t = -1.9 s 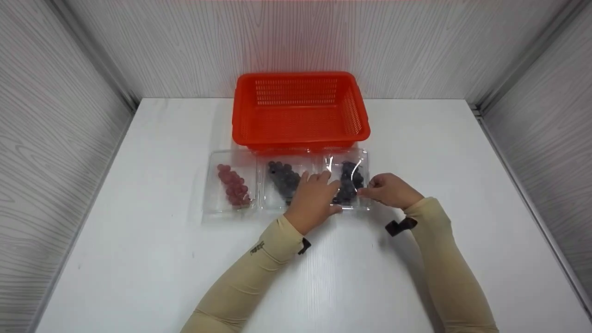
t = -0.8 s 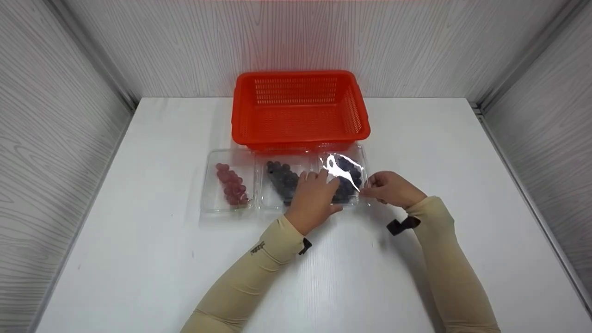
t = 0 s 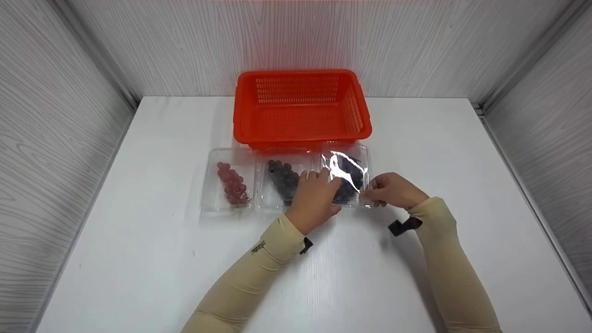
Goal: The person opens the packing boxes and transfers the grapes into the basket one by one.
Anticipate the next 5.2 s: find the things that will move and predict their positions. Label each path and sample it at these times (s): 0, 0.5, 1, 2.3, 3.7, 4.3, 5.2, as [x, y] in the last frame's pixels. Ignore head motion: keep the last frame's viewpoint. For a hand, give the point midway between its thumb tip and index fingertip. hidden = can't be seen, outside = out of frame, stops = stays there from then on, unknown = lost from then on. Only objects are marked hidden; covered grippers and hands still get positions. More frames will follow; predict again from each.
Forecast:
left hand: [335, 190] [336, 192] [348, 192] [352, 193] [362, 194] stops

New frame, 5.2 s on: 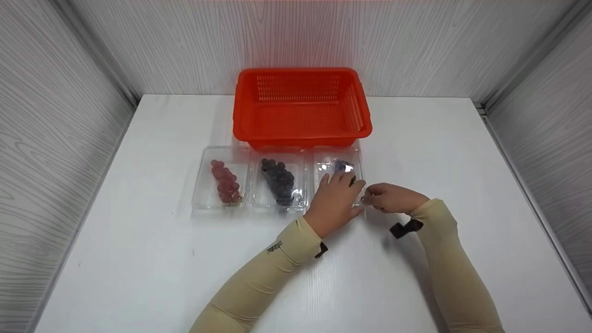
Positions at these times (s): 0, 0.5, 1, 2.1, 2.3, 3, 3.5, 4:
left hand: [359, 192] [359, 191] [363, 189] [356, 180] [356, 177] [359, 184] [353, 171] [352, 166]

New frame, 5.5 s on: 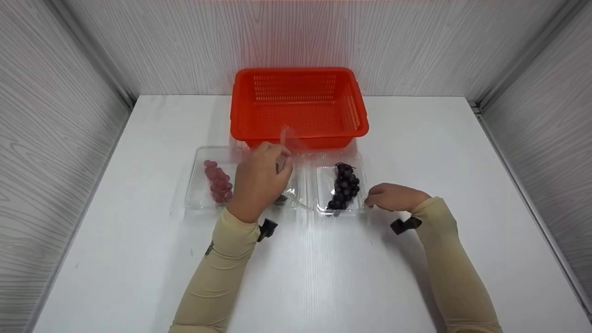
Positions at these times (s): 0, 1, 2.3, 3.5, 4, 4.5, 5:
bunch of dark purple grapes: [344, 187] [344, 187] [337, 191] [336, 187] [338, 179] [342, 166] [349, 149]
left hand: [287, 156] [270, 150] [274, 147] [272, 152] stops
right hand: [363, 201] [358, 170] [344, 184] [343, 177] [345, 170] [349, 159] [357, 144]

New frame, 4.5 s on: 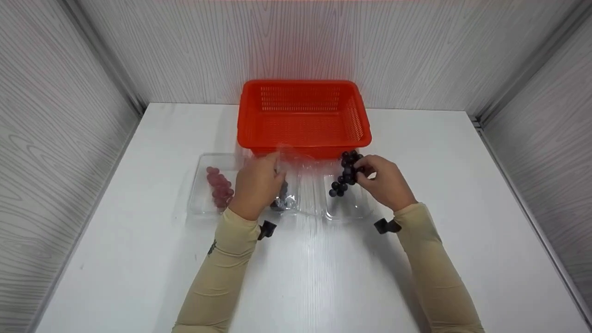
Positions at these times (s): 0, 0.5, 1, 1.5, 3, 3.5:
bunch of dark purple grapes: [347, 173] [354, 156] [360, 147] [354, 134] [318, 121] [313, 134]
right hand: [352, 168] [361, 154] [366, 142] [360, 130] [317, 106] [324, 132]

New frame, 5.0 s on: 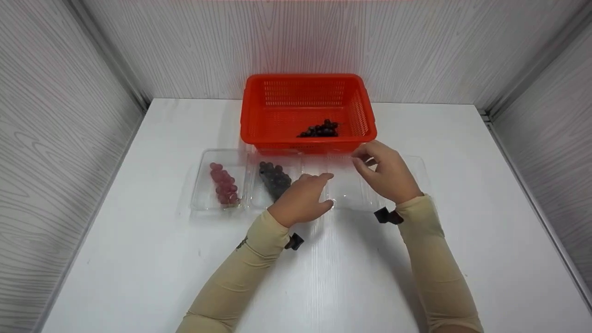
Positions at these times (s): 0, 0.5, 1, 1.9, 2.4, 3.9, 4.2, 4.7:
clear plastic clamshell box: [377, 182] [389, 186] [383, 186] stops
clear clamshell box of black grapes: [275, 180] [275, 180] [275, 180] [287, 185] [297, 184] [306, 183] stops
left hand: [329, 185] [333, 191] [312, 180] [293, 184] [305, 183] [312, 187] stops
right hand: [348, 157] [348, 158] [347, 160] [345, 165] [333, 170] [330, 184] stops

